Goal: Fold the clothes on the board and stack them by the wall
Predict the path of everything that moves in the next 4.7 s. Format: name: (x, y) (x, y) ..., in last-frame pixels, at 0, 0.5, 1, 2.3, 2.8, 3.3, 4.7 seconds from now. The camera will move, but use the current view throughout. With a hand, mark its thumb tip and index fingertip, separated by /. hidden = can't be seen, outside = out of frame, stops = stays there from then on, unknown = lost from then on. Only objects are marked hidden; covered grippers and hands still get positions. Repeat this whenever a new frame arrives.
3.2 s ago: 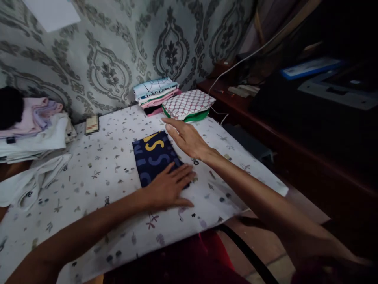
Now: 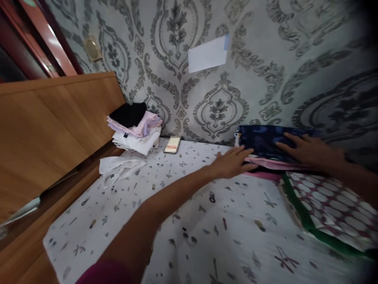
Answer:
white tank top with black text: (121, 168) (121, 168) (107, 186) (194, 260) (197, 257) (170, 237) (178, 217)
left hand: (251, 165)/(249, 151) (96, 173)/(102, 170) (88, 188)/(98, 182) (161, 207)/(169, 183) (154, 235)/(154, 224) (136, 188)/(139, 193) (137, 212)/(140, 199)

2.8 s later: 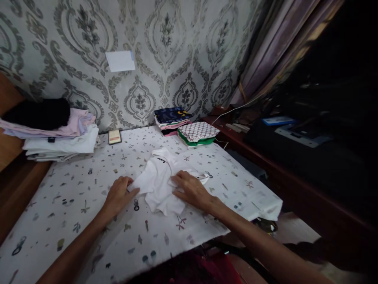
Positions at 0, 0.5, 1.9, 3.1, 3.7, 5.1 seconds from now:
white tank top with black text: (164, 183) (146, 186) (144, 176) (142, 184) (130, 184) (126, 185)
left hand: (138, 187)/(134, 186) (110, 166)/(113, 171) (119, 183)/(113, 181) (148, 145)/(147, 144) (136, 140)/(134, 138) (129, 181)/(131, 178)
right hand: (179, 187)/(175, 183) (200, 163)/(204, 165) (190, 161)/(191, 159) (191, 166)/(195, 166) (152, 171)/(154, 177) (149, 203)/(145, 190)

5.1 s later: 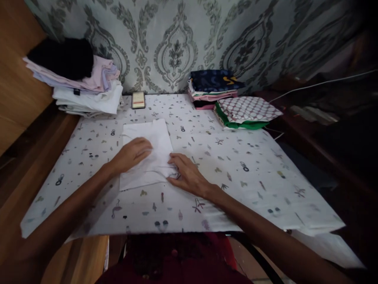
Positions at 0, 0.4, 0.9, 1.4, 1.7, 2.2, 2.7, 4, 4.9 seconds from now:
white tank top with black text: (146, 154) (148, 150) (148, 154) (145, 153) (147, 153) (152, 155) (150, 156) (148, 170) (148, 167)
left hand: (151, 152)/(152, 149) (161, 175)/(164, 170) (163, 179)/(166, 174) (178, 195)/(186, 172) (180, 198)/(188, 174) (150, 170)/(154, 152) (129, 131)/(127, 128) (124, 176)/(126, 170) (155, 168)/(152, 149)
right hand: (168, 178)/(166, 164) (175, 172)/(171, 173) (183, 180)/(177, 180) (154, 143)/(152, 135) (148, 130)/(148, 121) (157, 123)/(156, 117) (163, 123)/(164, 120) (174, 175)/(172, 172) (151, 172)/(158, 150)

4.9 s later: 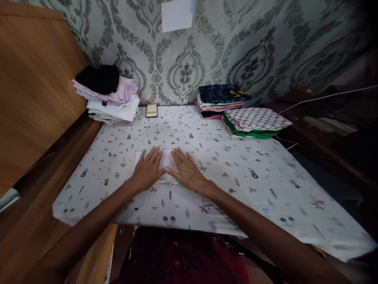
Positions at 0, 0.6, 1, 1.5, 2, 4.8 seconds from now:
white tank top with black text: (158, 166) (157, 167) (158, 167) (161, 174) (256, 120) (264, 113)
black T-shirt: (99, 79) (99, 79) (99, 79) (99, 79) (99, 79) (163, 167)
left hand: (164, 168)/(163, 151) (154, 171)/(146, 154) (140, 157)/(138, 153) (144, 163)/(145, 158) (232, 116)/(227, 110) (140, 162)/(144, 155)
right hand: (161, 169)/(168, 152) (163, 162)/(170, 150) (174, 157)/(179, 151) (179, 166)/(181, 163) (275, 115)/(270, 115) (189, 151)/(187, 147)

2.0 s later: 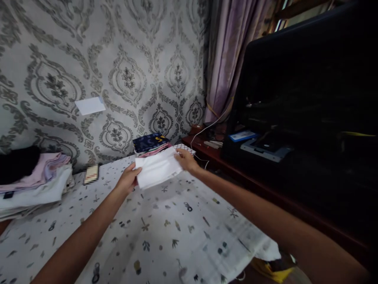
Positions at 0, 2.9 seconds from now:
black T-shirt: (18, 163) (100, 251)
left hand: (144, 168)/(143, 163) (42, 274)/(58, 254)
right hand: (174, 157)/(172, 156) (121, 215)/(119, 210)

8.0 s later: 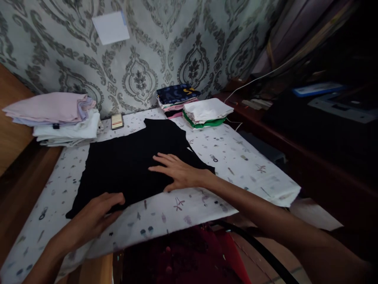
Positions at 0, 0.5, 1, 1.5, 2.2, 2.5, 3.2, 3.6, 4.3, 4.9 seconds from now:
black T-shirt: (137, 164) (140, 175) (143, 183) (142, 190) (144, 185) (149, 187) (148, 183) (148, 181) (150, 172) (151, 176)
left hand: (120, 207)/(123, 206) (93, 235)/(108, 224) (70, 254)/(87, 237) (82, 218)/(80, 214) (111, 216)/(115, 193) (109, 215)/(111, 196) (137, 180)/(137, 164) (101, 161)/(99, 154) (115, 144)/(116, 139) (112, 142)/(111, 140)
right hand: (166, 188)/(154, 171) (201, 200)/(200, 202) (222, 240)/(212, 234) (211, 177)/(215, 174) (218, 173)/(221, 181) (219, 203)/(227, 208) (163, 171)/(158, 160) (164, 129)/(164, 128) (160, 119)/(160, 117) (156, 116)/(153, 112)

